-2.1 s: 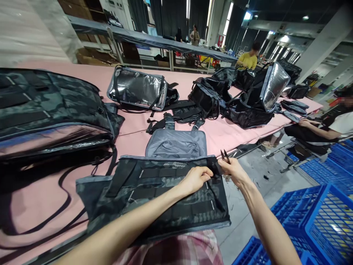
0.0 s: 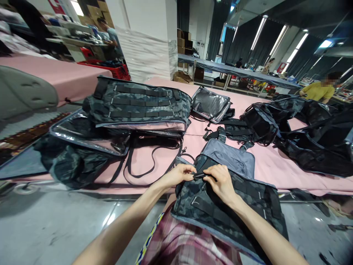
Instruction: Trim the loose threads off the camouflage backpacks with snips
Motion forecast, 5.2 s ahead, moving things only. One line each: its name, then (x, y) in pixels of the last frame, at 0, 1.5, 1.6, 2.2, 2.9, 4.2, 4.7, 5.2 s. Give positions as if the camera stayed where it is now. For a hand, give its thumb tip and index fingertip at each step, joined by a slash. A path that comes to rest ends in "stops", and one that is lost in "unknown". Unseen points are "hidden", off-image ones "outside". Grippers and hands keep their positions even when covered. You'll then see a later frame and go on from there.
black thread snips: (201, 176) (206, 173) (206, 175) (201, 177) (205, 179) (222, 167) (224, 165) (221, 161)
left hand: (194, 179)/(195, 176) (194, 181)/(194, 178) (194, 181)/(195, 178) (193, 181)/(196, 179) (195, 181)/(198, 177) (210, 167)/(213, 167) (212, 168)/(213, 167) (195, 172)/(198, 168)
right hand: (204, 176)/(203, 173) (209, 175)/(208, 172) (209, 177)/(208, 174) (206, 178)/(205, 177) (197, 186)/(202, 175) (223, 169)/(223, 163) (222, 165)/(221, 163) (215, 163)/(213, 165)

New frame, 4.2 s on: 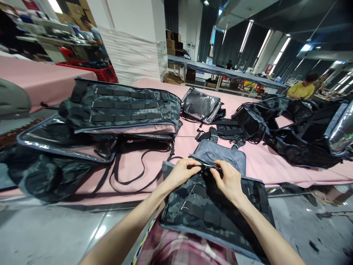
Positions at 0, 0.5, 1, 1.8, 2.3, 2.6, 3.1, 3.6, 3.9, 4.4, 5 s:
camouflage backpack with gray lining: (216, 200) (218, 200) (219, 196) (220, 195) (222, 194) (223, 193) (224, 193) (225, 192) (225, 193) (217, 196) (219, 150)
black thread snips: (212, 167) (213, 165) (210, 161) (214, 188) (197, 199) (204, 192) (203, 186) (210, 184) (202, 186) (219, 153) (291, 132)
left hand: (200, 168)/(203, 168) (202, 168)/(203, 168) (185, 174)/(189, 170) (193, 208)/(193, 203) (188, 197)/(183, 202) (194, 191)/(192, 191) (194, 180)/(192, 184) (199, 182)/(196, 185) (199, 182)/(196, 185) (163, 231)/(168, 205) (183, 125)/(190, 125)
right hand: (213, 169)/(213, 163) (211, 165)/(211, 163) (205, 163)/(203, 166) (212, 192)/(211, 182) (195, 203)/(193, 200) (208, 193)/(206, 191) (206, 187)/(205, 184) (212, 185)/(211, 182) (204, 186)/(202, 185) (210, 157)/(213, 152) (273, 127)/(272, 133)

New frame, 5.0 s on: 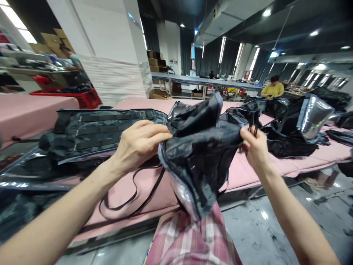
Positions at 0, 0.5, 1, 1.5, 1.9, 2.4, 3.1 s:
camouflage backpack with gray lining: (200, 156) (192, 170) (194, 171) (191, 184) (188, 201) (177, 203) (170, 193)
black thread snips: (253, 132) (232, 175) (235, 181) (236, 187) (227, 167) (224, 167) (215, 165)
left hand: (165, 140)/(172, 139) (199, 159)/(212, 160) (203, 149)/(206, 146) (194, 156)/(187, 159) (186, 175)/(181, 181) (196, 159)/(203, 159) (187, 154)/(187, 160)
right hand: (240, 130)/(242, 134) (224, 175)/(227, 180) (225, 181)/(232, 188) (227, 184)/(225, 187) (218, 170)/(216, 162) (214, 170)/(211, 163) (207, 169)/(203, 162)

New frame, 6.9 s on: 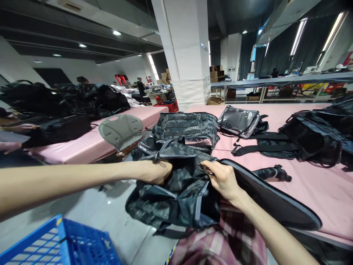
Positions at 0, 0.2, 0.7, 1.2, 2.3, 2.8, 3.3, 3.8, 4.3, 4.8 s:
camouflage backpack with gray lining: (179, 188) (182, 190) (197, 187) (206, 184) (209, 185) (204, 194) (205, 190) (195, 196) (178, 198) (177, 194)
black thread snips: (208, 171) (211, 169) (203, 162) (221, 174) (216, 174) (231, 179) (232, 180) (229, 194) (202, 148) (203, 142)
left hand: (174, 172)/(168, 174) (176, 180)/(170, 181) (204, 175)/(200, 185) (204, 163)/(203, 174) (207, 161)/(207, 173) (174, 149)/(172, 161) (116, 186)/(124, 177) (202, 176)/(193, 182) (180, 164)/(180, 176) (194, 155)/(194, 154)
right hand: (212, 172)/(201, 164) (215, 170)/(202, 162) (207, 161)/(194, 153) (218, 177)/(219, 170) (217, 175)/(216, 174) (220, 190)/(219, 168) (227, 181)/(220, 181) (229, 183)/(216, 177) (199, 151)/(200, 154) (199, 149)/(203, 152)

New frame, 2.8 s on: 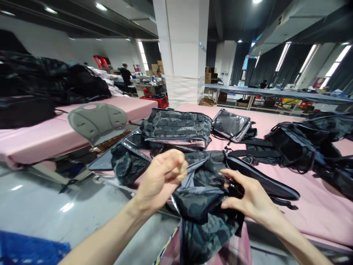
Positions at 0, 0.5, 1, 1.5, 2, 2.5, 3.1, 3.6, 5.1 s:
camouflage backpack with gray lining: (205, 202) (205, 198) (198, 205) (176, 207) (174, 202) (173, 204) (169, 199) (174, 201) (159, 192)
black thread snips: (233, 186) (233, 188) (232, 203) (202, 152) (204, 145) (212, 151) (198, 150) (200, 151) (191, 151)
left hand: (185, 156)/(178, 168) (96, 192)/(107, 181) (205, 184)/(196, 191) (180, 169)/(180, 183) (194, 159)/(193, 158) (189, 150)/(187, 157) (167, 161)/(168, 167) (177, 170)/(173, 176) (163, 165)/(161, 170)
right hand: (222, 198)/(220, 174) (228, 189)/(221, 188) (232, 192)/(219, 185) (198, 155)/(199, 158) (200, 153)/(203, 156) (208, 157)/(209, 147) (197, 152)/(197, 154) (198, 153)/(197, 155) (187, 154)/(188, 144)

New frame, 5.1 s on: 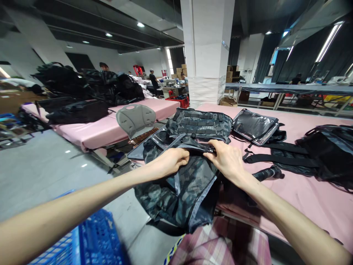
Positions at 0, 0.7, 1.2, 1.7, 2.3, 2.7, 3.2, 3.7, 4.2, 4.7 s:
camouflage backpack with gray lining: (181, 185) (173, 186) (172, 187) (178, 186) (186, 192) (187, 196) (203, 213) (206, 206) (211, 191) (248, 174)
black thread snips: (211, 150) hidden hidden hidden (230, 158) (231, 162) (229, 169) (275, 179) (278, 220) (349, 215)
left hand: (185, 161)/(183, 166) (183, 160)/(181, 163) (184, 160)/(183, 163) (150, 146)/(146, 150) (207, 167)/(204, 162) (197, 162)/(203, 155) (201, 200)/(210, 196) (214, 179)/(216, 172) (245, 157)/(234, 150) (256, 103)/(241, 116)
right hand: (207, 153)/(209, 143) (198, 151)/(198, 154) (191, 153)/(192, 155) (198, 149)/(200, 153) (223, 165)/(225, 153) (225, 166)/(223, 157) (226, 172)/(222, 168) (254, 177)/(251, 180) (267, 213)/(259, 208) (323, 202)/(305, 198)

